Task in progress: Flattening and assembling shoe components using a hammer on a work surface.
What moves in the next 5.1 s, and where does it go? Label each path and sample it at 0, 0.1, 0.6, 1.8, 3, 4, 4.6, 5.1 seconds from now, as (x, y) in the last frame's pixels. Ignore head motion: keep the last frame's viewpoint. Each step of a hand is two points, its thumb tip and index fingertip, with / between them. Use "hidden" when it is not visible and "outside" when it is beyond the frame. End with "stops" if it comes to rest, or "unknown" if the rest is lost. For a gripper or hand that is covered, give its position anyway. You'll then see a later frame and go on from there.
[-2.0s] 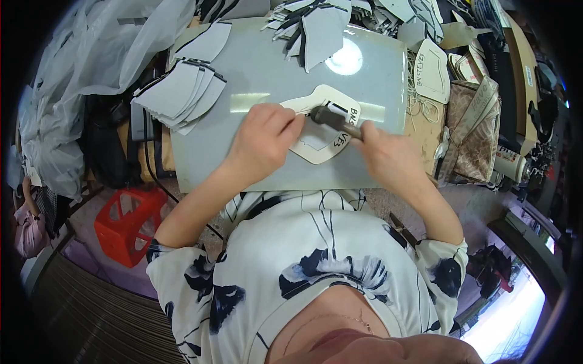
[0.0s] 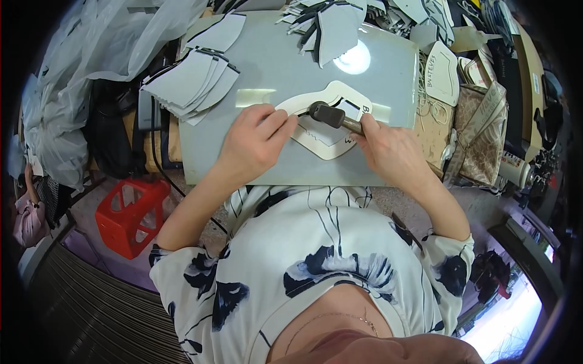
wooden-handled hammer: (352, 125) (352, 124) (340, 124) (374, 113) (376, 88) (412, 100) (409, 95) (412, 93)
gray shoe piece with black trim: (321, 128) (321, 128) (320, 130) (323, 123) hidden (186, 77) (177, 79) (177, 79)
gray shoe piece with black trim: (338, 32) (338, 32) (338, 32) (338, 32) (338, 32) (338, 32) (352, 23) (348, 62)
left hand: (279, 134)/(290, 118) (280, 135)/(290, 119) (282, 135)/(288, 121) (289, 124)/(283, 116) (323, 121)/(319, 108) (167, 76)/(158, 72) (351, 43)/(338, 15) (364, 44)/(357, 26)
right hand: (357, 138)/(371, 131) (358, 137)/(373, 131) (346, 138)/(365, 133) (377, 126)/(389, 121) (373, 90)/(364, 108) (408, 106)/(395, 117) (401, 99)/(391, 106) (404, 95)/(393, 102)

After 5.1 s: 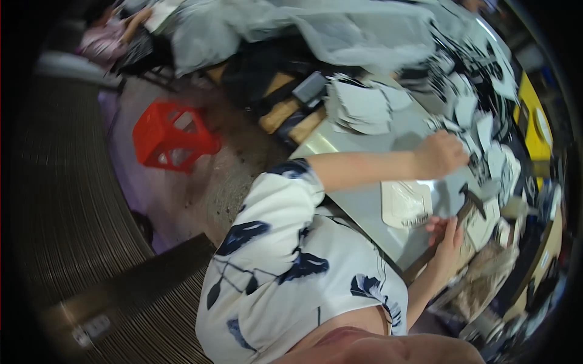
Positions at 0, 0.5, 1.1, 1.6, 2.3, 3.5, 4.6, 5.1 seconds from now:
wooden-handled hammer: (460, 218) (451, 205) (433, 215) (432, 214) (433, 214) (430, 203) (431, 204) (421, 210)
gray shoe piece with black trim: (439, 173) (417, 198) (397, 201) (396, 203) (396, 202) (390, 204) stops
left hand: (455, 169)/(459, 156) (417, 195)/(417, 191) (401, 195)/(405, 190) (396, 203)/(404, 190) (396, 201)/(403, 187) (397, 199)/(393, 187) (394, 202)/(391, 194) (396, 199)/(396, 190)
right hand: (455, 217)/(444, 218) (432, 200)/(441, 203) (421, 216)/(422, 218) (420, 216)/(421, 217) (420, 216)/(421, 217) (416, 203)/(416, 206) (421, 201)/(420, 206) (407, 218)/(421, 218)

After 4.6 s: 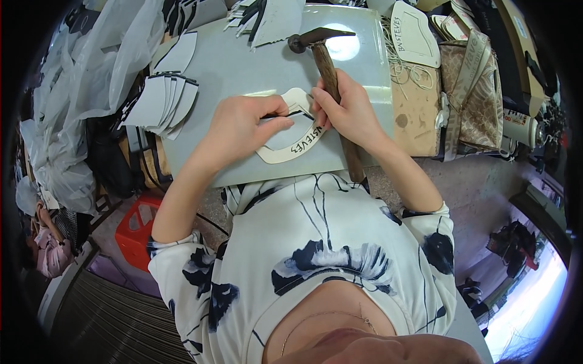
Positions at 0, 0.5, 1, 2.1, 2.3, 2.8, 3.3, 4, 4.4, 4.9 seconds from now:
wooden-handled hammer: (330, 80) (326, 96) (326, 98) (311, 97) (312, 97) (312, 97) (351, 101) (348, 132) (347, 131) (343, 127)
gray shoe piece with black trim: (286, 131) (280, 135) (281, 127) (279, 127) (280, 129) (278, 127) (283, 128) (291, 136) (297, 136) (302, 133)
left hand: (286, 124)/(278, 119) (277, 126)/(270, 117) (283, 120)/(276, 113) (270, 127)/(263, 104) (269, 128)/(262, 105) (269, 126)/(259, 100) (272, 127)/(265, 100) (277, 127)/(286, 116) (284, 137)/(292, 120) (291, 140)/(292, 122)
right hand: (314, 91)/(321, 95) (322, 119)/(334, 105) (322, 119)/(333, 105) (310, 120)/(326, 102) (310, 119)/(326, 103) (309, 120)/(326, 104) (343, 120)/(357, 114) (349, 143)/(364, 140) (347, 143)/(362, 138) (344, 140)/(360, 136)

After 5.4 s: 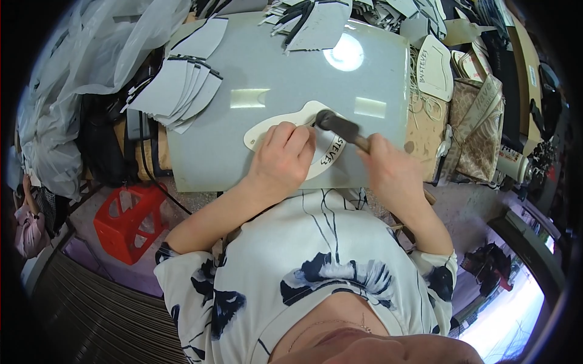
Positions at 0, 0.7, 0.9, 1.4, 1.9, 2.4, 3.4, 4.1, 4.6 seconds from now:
wooden-handled hammer: (362, 143) (357, 139) (357, 139) (361, 143) (349, 152) (347, 148) (339, 149) (333, 149) (325, 153)
gray shoe piece with black trim: (318, 146) (315, 147) (310, 147) (309, 148) (305, 150) (304, 150) (299, 152) stops
left hand: (303, 151)/(309, 135) (298, 151)/(304, 134) (291, 151)/(298, 133) (291, 149)/(298, 133) (284, 153)/(292, 134) (280, 149)/(291, 134) (272, 150)/(281, 136) (267, 155)/(276, 138) (272, 152)/(276, 140)
right hand: (363, 152)/(378, 151) (360, 151)/(374, 146) (360, 150)/(374, 146) (361, 154)/(371, 149) (356, 158)/(371, 155) (353, 159)/(363, 152) (341, 159)/(357, 156) (330, 154)/(346, 146) (318, 156)/(337, 150)

